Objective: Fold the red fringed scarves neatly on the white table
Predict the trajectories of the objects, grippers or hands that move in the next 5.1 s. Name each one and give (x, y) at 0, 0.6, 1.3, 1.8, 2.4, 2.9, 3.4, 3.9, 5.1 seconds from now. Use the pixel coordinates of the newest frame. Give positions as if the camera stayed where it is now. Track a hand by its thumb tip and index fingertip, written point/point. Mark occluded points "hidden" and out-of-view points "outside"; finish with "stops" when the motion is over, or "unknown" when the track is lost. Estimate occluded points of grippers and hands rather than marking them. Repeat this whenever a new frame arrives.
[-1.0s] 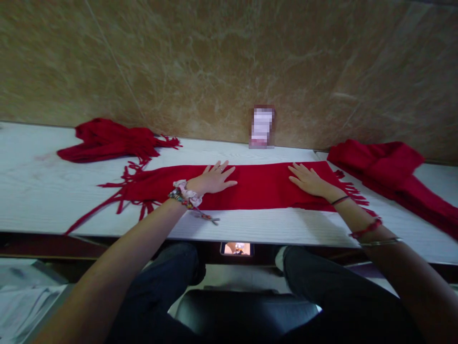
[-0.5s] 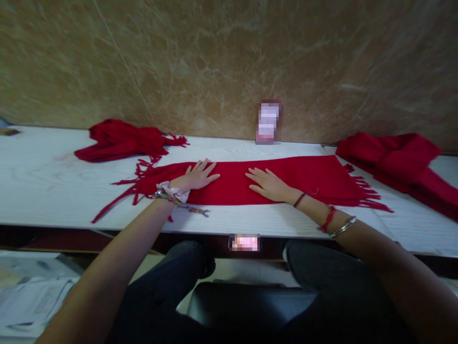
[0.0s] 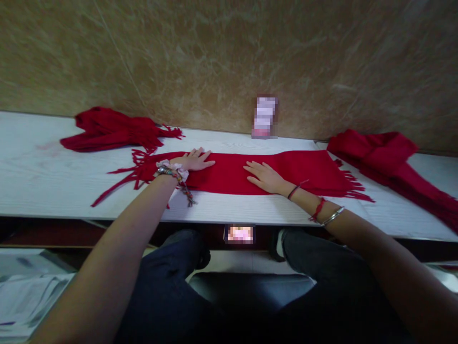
left hand: (214, 162)/(210, 152) (188, 192)/(209, 178) (131, 152)/(134, 147) (131, 160)/(134, 164) (156, 154)/(154, 152) (153, 156)/(152, 142) unknown
right hand: (247, 179)/(243, 168) (244, 182)/(239, 171) (242, 193)/(232, 183) (224, 191)/(219, 188) (179, 154)/(179, 153) (180, 156)/(175, 149) (172, 167)/(171, 160) (179, 181)/(178, 166) (178, 193)/(173, 191)

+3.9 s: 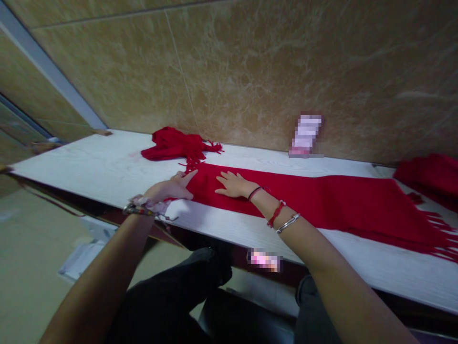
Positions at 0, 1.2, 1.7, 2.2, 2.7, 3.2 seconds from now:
right hand: (214, 192)/(216, 178) (212, 205)/(209, 201) (220, 195)/(217, 197) (219, 204)/(215, 206) (219, 207)/(215, 208) (220, 192)/(216, 189)

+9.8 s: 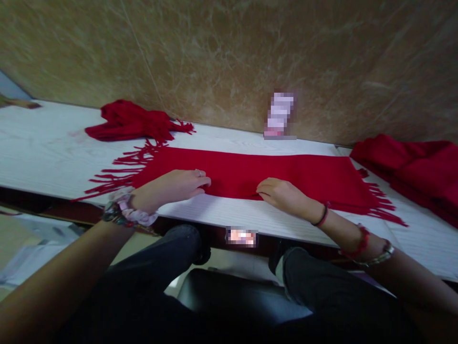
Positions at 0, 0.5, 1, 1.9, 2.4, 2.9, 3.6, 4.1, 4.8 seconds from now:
left hand: (201, 187)/(208, 186) (197, 186)/(205, 186) (202, 192)/(215, 188) (211, 186)/(216, 189) (207, 184)/(214, 186) (216, 191)/(223, 193) (215, 190)/(225, 189) (217, 190)/(240, 189) (234, 208)/(241, 195)
right hand: (259, 194)/(255, 198) (261, 192)/(257, 194) (258, 204)/(250, 195) (261, 192)/(259, 197) (273, 189)/(272, 196) (273, 196)/(272, 202) (271, 198)/(262, 196) (271, 196)/(253, 182) (257, 179)/(250, 175)

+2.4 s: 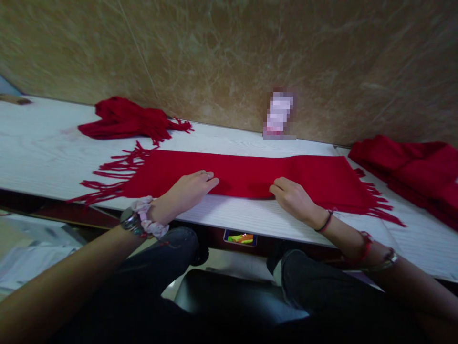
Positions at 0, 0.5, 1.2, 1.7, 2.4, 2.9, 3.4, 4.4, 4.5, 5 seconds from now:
left hand: (206, 184)/(213, 186) (215, 191)/(222, 193) (214, 190)/(224, 189) (216, 190)/(239, 189) (233, 208)/(240, 195) (235, 215)/(241, 196) (230, 209)/(235, 188) (256, 198)/(260, 194) (256, 192)/(263, 192) (258, 193)/(262, 195)
right hand: (272, 189)/(272, 196) (272, 197)/(271, 202) (271, 198)/(262, 196) (270, 196)/(253, 182) (257, 178)/(249, 175) (249, 169)/(243, 163) (245, 163)/(241, 157) (297, 199)/(289, 195) (295, 195)/(290, 196) (291, 193)/(292, 200)

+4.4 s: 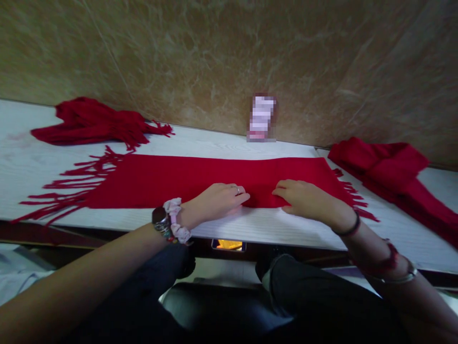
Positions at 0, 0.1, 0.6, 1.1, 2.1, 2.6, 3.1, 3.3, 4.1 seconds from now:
left hand: (241, 204)/(245, 199) (240, 197)/(247, 197) (243, 198)/(247, 200) (235, 202)/(254, 204) (248, 196)/(256, 189) (253, 185)/(259, 174) (239, 190)/(243, 175) (234, 200)/(241, 184) (227, 196)/(234, 196)
right hand: (281, 202)/(274, 198) (280, 198)/(275, 199) (275, 197)/(276, 204) (270, 206)/(264, 207) (271, 205)/(261, 202) (271, 205)/(261, 202) (269, 204)/(262, 201) (266, 205)/(257, 203) (260, 196)/(259, 200)

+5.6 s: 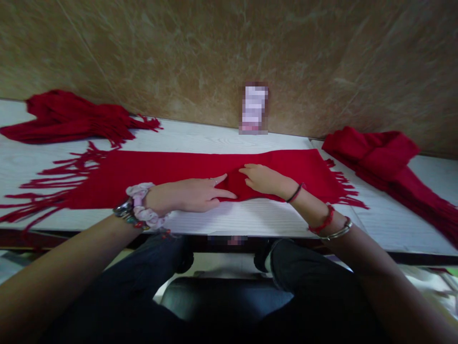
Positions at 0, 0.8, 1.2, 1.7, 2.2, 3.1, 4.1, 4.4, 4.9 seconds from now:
left hand: (223, 201)/(234, 196) (220, 209)/(232, 199) (220, 209)/(232, 199) (220, 208)/(232, 198) (221, 209)/(232, 198) (221, 184)/(221, 167) (211, 171)/(209, 158) (192, 161)/(186, 151) (209, 166)/(207, 156)
right hand: (246, 178)/(238, 175) (235, 173)/(227, 162) (237, 167)/(232, 155) (237, 178)/(229, 166) (244, 177)/(240, 162) (244, 187)/(239, 172) (230, 177)/(229, 162) (226, 173)/(226, 159) (232, 168)/(239, 156)

